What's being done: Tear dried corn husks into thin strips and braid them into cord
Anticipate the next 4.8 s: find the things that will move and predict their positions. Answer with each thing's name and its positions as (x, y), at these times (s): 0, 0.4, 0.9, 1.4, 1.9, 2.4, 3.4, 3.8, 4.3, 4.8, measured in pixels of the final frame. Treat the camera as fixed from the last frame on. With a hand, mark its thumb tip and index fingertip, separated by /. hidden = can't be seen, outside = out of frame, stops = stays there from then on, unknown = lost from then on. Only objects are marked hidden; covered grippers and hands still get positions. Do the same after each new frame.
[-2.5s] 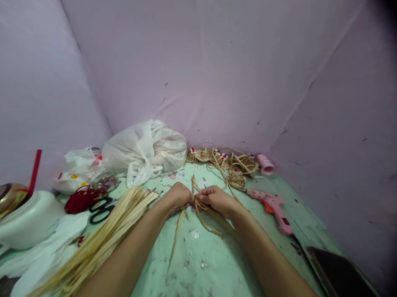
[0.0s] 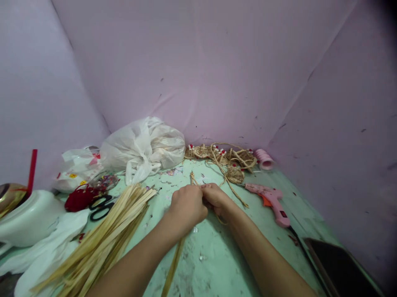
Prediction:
braided corn husk cord with loose ends: (195, 184) (193, 197) stops
left hand: (200, 207)/(201, 204) (188, 183)/(188, 189) (192, 198)/(191, 198) (191, 196)/(192, 198) (191, 197)/(192, 198) (192, 196)/(193, 197) (194, 199)/(194, 200) stops
right hand: (197, 196)/(200, 194) (196, 196)/(197, 196) (195, 196)/(195, 197) (198, 199)/(196, 198) (200, 202)/(199, 197) (202, 202)/(199, 197) (211, 194)/(209, 196) (204, 200)/(205, 200) (205, 191)/(206, 194) (200, 200)/(205, 205)

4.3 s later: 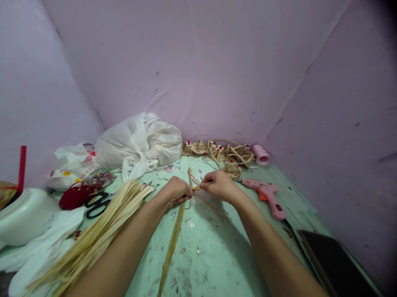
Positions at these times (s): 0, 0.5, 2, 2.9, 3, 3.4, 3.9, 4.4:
right hand: (202, 186)/(203, 189) (197, 196)/(203, 200) (194, 209)/(196, 204) (201, 199)/(196, 201) (201, 199)/(197, 201) (198, 196)/(197, 198) (199, 196)/(201, 200) (199, 197)/(200, 201)

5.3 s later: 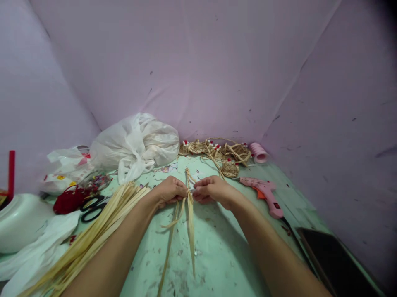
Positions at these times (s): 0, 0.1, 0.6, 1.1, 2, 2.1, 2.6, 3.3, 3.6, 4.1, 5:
left hand: (188, 195)/(187, 197) (189, 196)/(188, 197) (185, 198)/(186, 202) (183, 198)/(185, 201) (191, 195)/(189, 197) (194, 194)/(189, 198) (201, 192)/(191, 191) (190, 194)/(188, 198) stops
right hand: (196, 191)/(194, 190) (188, 198)/(187, 195) (190, 199)/(189, 201) (189, 194)/(190, 199) (191, 194)/(191, 193) (191, 195)/(191, 192) (194, 193)/(194, 191) (190, 192)/(192, 196) (190, 193)/(192, 197) (195, 198)/(195, 201) (187, 195)/(186, 197)

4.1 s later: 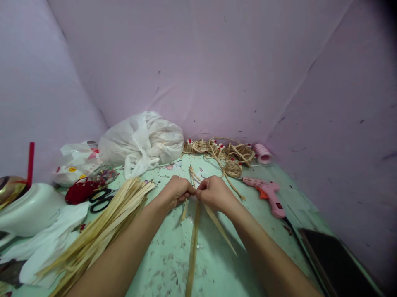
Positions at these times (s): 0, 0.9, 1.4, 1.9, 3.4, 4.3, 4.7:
left hand: (193, 192)/(188, 191) (191, 191)/(188, 192) (189, 197)/(187, 198) (198, 206)/(198, 206) (193, 197)/(190, 199) (189, 199)/(188, 199) (190, 200)/(189, 200)
right hand: (199, 194)/(198, 197) (190, 191)/(190, 193) (191, 195)/(194, 194) (195, 198)/(195, 194) (201, 187)/(201, 192) (192, 192)/(193, 197) (201, 204)/(204, 207)

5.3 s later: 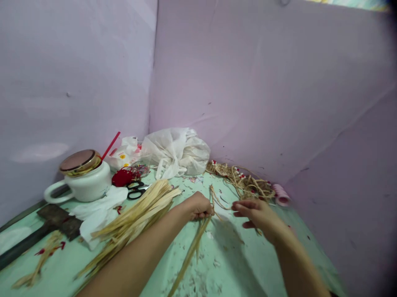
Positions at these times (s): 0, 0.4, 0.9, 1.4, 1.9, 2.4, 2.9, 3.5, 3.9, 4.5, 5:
braided corn husk cord with loose ends: (212, 211) (215, 213) (219, 207) (217, 212) (218, 213) (217, 214) (218, 212) (221, 210) (217, 213) (218, 215) (216, 216)
left hand: (212, 214)/(212, 213) (211, 215)/(211, 216) (218, 226)/(217, 226) (216, 214)/(218, 217) (218, 215)/(218, 218) (217, 215)/(216, 216) (218, 214)/(214, 213) (220, 229)/(219, 228) (216, 210)/(217, 214) (219, 215)/(218, 219) (215, 218)/(215, 219)
right hand: (234, 208)/(232, 209) (215, 213)/(219, 216) (217, 216)/(217, 215) (219, 216)/(218, 212) (222, 217)/(216, 215) (223, 223)/(218, 225) (218, 214)/(219, 215) (218, 217)/(218, 217) (218, 215)/(218, 216) (220, 216)/(220, 216) (219, 223)/(218, 224)

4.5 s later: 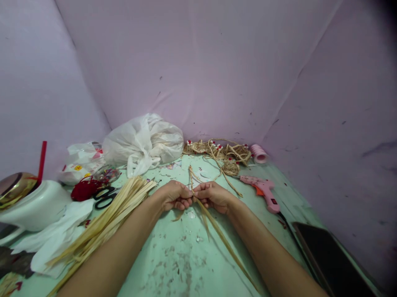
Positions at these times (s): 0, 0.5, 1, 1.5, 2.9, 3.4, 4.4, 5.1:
single dried corn husk strip: hidden hidden hidden hidden (149, 200) (145, 194) (164, 226) (164, 219)
left hand: (194, 196)/(193, 199) (191, 200)/(189, 201) (189, 197)/(187, 198) (188, 199)/(188, 202) (157, 193)/(159, 193) (147, 183)/(147, 183) (181, 206)/(180, 207) (186, 198)/(183, 201)

